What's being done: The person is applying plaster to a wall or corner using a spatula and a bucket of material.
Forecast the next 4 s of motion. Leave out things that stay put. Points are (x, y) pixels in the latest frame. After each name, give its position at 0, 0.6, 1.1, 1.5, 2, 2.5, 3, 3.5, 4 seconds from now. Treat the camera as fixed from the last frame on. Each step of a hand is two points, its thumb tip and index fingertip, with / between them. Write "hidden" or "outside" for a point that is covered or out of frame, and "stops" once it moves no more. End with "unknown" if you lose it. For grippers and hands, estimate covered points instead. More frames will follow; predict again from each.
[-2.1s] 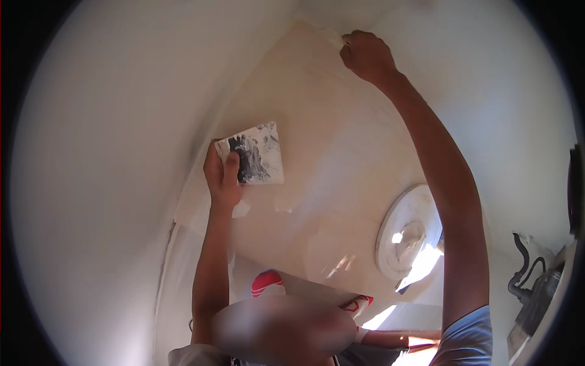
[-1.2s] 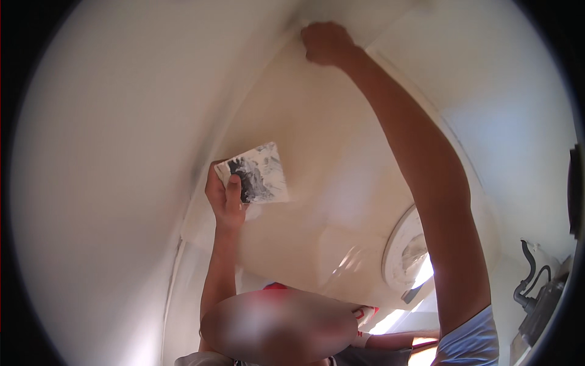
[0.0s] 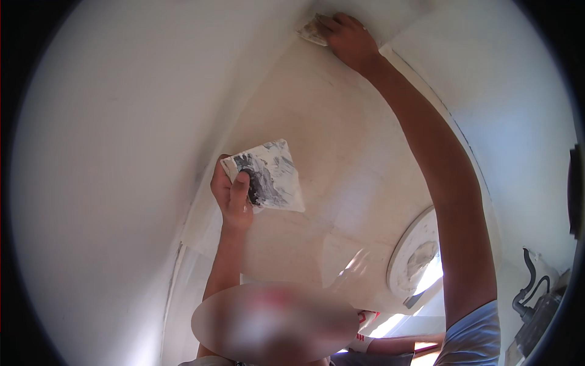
wide metal putty knife: (267, 177) (260, 247) (354, 289) (313, 276) (272, 202) (265, 200) (263, 207) (253, 203) (275, 226)
small yellow plastic scraper: (314, 31) (434, 119) (403, 303) (351, 310) (379, 79) (351, 87) (340, 96) (333, 53) (406, 222)
left hand: (242, 173)/(240, 169) (231, 247)/(234, 230) (335, 286)/(342, 282) (287, 272)/(292, 256) (245, 206)/(245, 197) (241, 201)/(243, 195) (239, 210)/(240, 203) (228, 206)/(231, 195) (249, 225)/(250, 216)
right hand: (335, 35)/(320, 23) (449, 126)/(442, 120) (414, 308)/(406, 311) (381, 307)/(368, 305) (384, 97)/(390, 95) (364, 100)/(365, 95) (368, 101)/(361, 97) (362, 62)/(356, 55) (417, 232)/(411, 216)

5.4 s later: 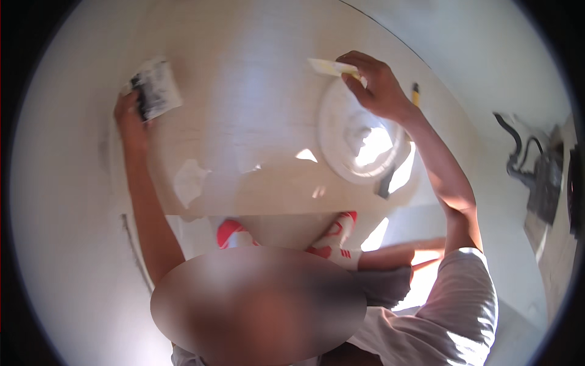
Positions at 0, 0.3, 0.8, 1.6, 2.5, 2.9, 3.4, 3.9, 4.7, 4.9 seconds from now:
wide metal putty knife: (155, 90) (345, 172) (360, 174) (340, 196) (151, 98) (139, 68) (138, 68) (142, 53) (195, 50) (168, 37)
small yellow plastic scraper: (331, 68) (406, 157) (386, 161) (436, 199) (344, 31) outside outside outside (214, 47) outside
left hand: (142, 96)/(144, 89) (333, 161)/(340, 151) (353, 166)/(354, 155) (322, 198)/(327, 190) (125, 115)/(129, 107) (115, 78)/(120, 73) (119, 76)/(123, 71) (119, 63)/(124, 60) (177, 47)/(181, 39) (148, 45)/(151, 36)
right hand: (350, 79)/(340, 69) (416, 166)/(414, 155) (400, 178)/(395, 165) (436, 209)/(434, 198) (374, 45)/(356, 35) outside outside outside (249, 33)/(231, 33) (314, 6)/(295, 0)

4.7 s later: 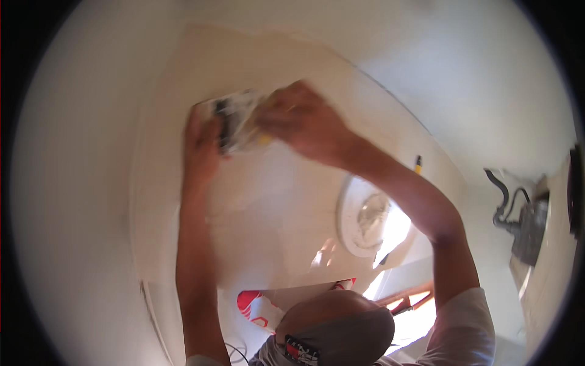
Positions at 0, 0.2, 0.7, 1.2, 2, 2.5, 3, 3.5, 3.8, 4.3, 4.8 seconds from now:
wide metal putty knife: (234, 121) (209, 99) (208, 100) (326, 191) (365, 203) (313, 153) (269, 101) (264, 101) (261, 105) (254, 109) (272, 109)
small yellow plastic scraper: (258, 128) (322, 81) (324, 54) (382, 217) (379, 217) (365, 157) (345, 54) (389, 87) (367, 99) (361, 78) (357, 107)
left hand: (219, 115)/(221, 104) (189, 104)/(191, 92) (182, 103)/(183, 94) (311, 183)/(311, 166) (352, 196)/(356, 193) (299, 143)/(301, 133) (248, 99)/(252, 88) (244, 101)/(250, 92) (243, 104)/(247, 93) (236, 108)/(242, 97) (253, 100)/(254, 90)
right hand: (290, 121)/(274, 118) (340, 92)/(324, 84) (343, 65)/(341, 62) (400, 225)/(392, 213) (394, 229)/(394, 216) (394, 162)/(382, 153) (356, 69)/(353, 62) (395, 87)/(386, 77) (380, 96)/(368, 85) (366, 87)/(363, 81) (378, 113)/(373, 105)

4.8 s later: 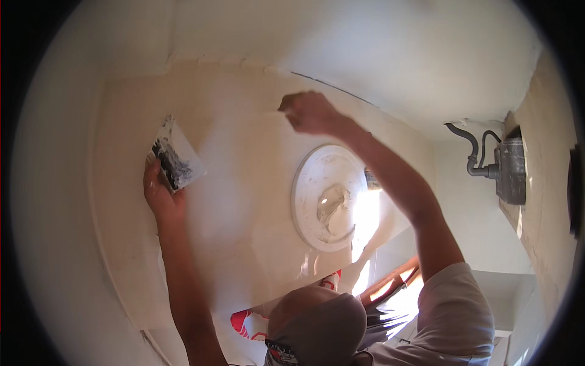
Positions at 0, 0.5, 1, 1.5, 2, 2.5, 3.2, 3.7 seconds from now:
wide metal putty knife: (175, 157) (187, 151) (197, 150) (338, 158) (314, 186) (222, 154) (194, 163) (228, 166)
small yellow plastic scraper: (279, 112) (360, 226) (353, 234) (353, 234) (353, 234) (353, 234) (353, 234) (352, 242)
yellow-handled paintbrush: (371, 179) (371, 179) (384, 167) (407, 121) (344, 93) (357, 110) (401, 162) (384, 195)
left hand: (154, 158)/(157, 145) (166, 154)/(169, 142) (177, 152)/(182, 139) (325, 148)/(314, 139) (301, 174)/(293, 161) (203, 148)/(220, 136) (171, 160)/(186, 147) (209, 168)/(211, 153)
right hand: (296, 115)/(289, 108) (375, 220)/(370, 216) (388, 176)/(391, 169) (401, 125)/(405, 127) (358, 105)/(360, 100) (354, 111)/(351, 100) (395, 167)/(396, 166) (357, 248)/(367, 237)

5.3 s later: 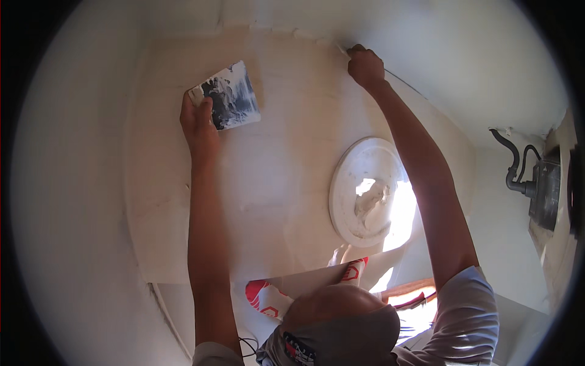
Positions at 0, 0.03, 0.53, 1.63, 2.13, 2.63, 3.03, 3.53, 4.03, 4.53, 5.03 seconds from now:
wide metal putty knife: (229, 97) (229, 95) (214, 94) (200, 93) (223, 102) (279, 126) (192, 105) (157, 116) (154, 114) (177, 116) (183, 125)
small yellow plastic scraper: (344, 50) (341, 50) (329, 53) (255, 34) (374, 73) (317, 137) (370, 146) hidden hidden hidden hidden
left hand: (208, 98)/(209, 90) (207, 96)/(208, 88) (194, 97)/(195, 90) (175, 100)/(177, 90) (200, 103)/(204, 92) (261, 123)/(262, 117) (171, 110)/(172, 99) (139, 125)/(146, 114) (135, 125)/(141, 114) (155, 122)/(163, 110) (164, 128)/(173, 111)
right hand: (355, 60)/(353, 57) (353, 60)/(351, 57) (342, 60)/(339, 58) (277, 31)/(263, 29) (386, 81)/(377, 71) (327, 147)/(311, 133) (382, 148)/(376, 137) (228, 46)/(225, 24) (205, 43)/(202, 28) (202, 106)/(170, 83) (220, 98)/(182, 97)

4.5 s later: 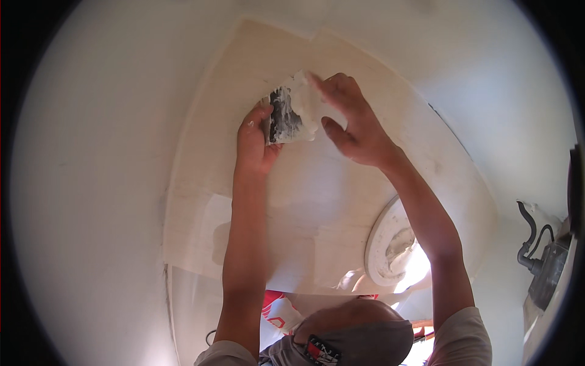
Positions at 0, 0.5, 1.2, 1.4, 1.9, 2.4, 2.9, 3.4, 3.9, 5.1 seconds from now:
wide metal putty knife: (292, 111) (297, 122) (283, 96) (284, 96) (283, 97) (291, 97) (299, 113) (293, 101) (295, 98) (303, 96)
left hand: (266, 105)/(277, 97) (277, 117)/(289, 103) (260, 94)/(272, 86) (263, 96)/(271, 85) (258, 98)/(268, 84) (266, 93)/(280, 85) (279, 104)/(290, 92) (270, 93)/(281, 84) (273, 89)/(285, 82) (285, 88)/(295, 82)
right hand: (334, 117)/(313, 79) (353, 118)/(323, 100) (330, 44)/(333, 30) (329, 40)/(333, 25) (333, 41)/(332, 31) (333, 95)/(323, 55) (348, 106)/(325, 92) (363, 60)/(351, 42) (365, 49)/(349, 29) (403, 75)/(384, 51)

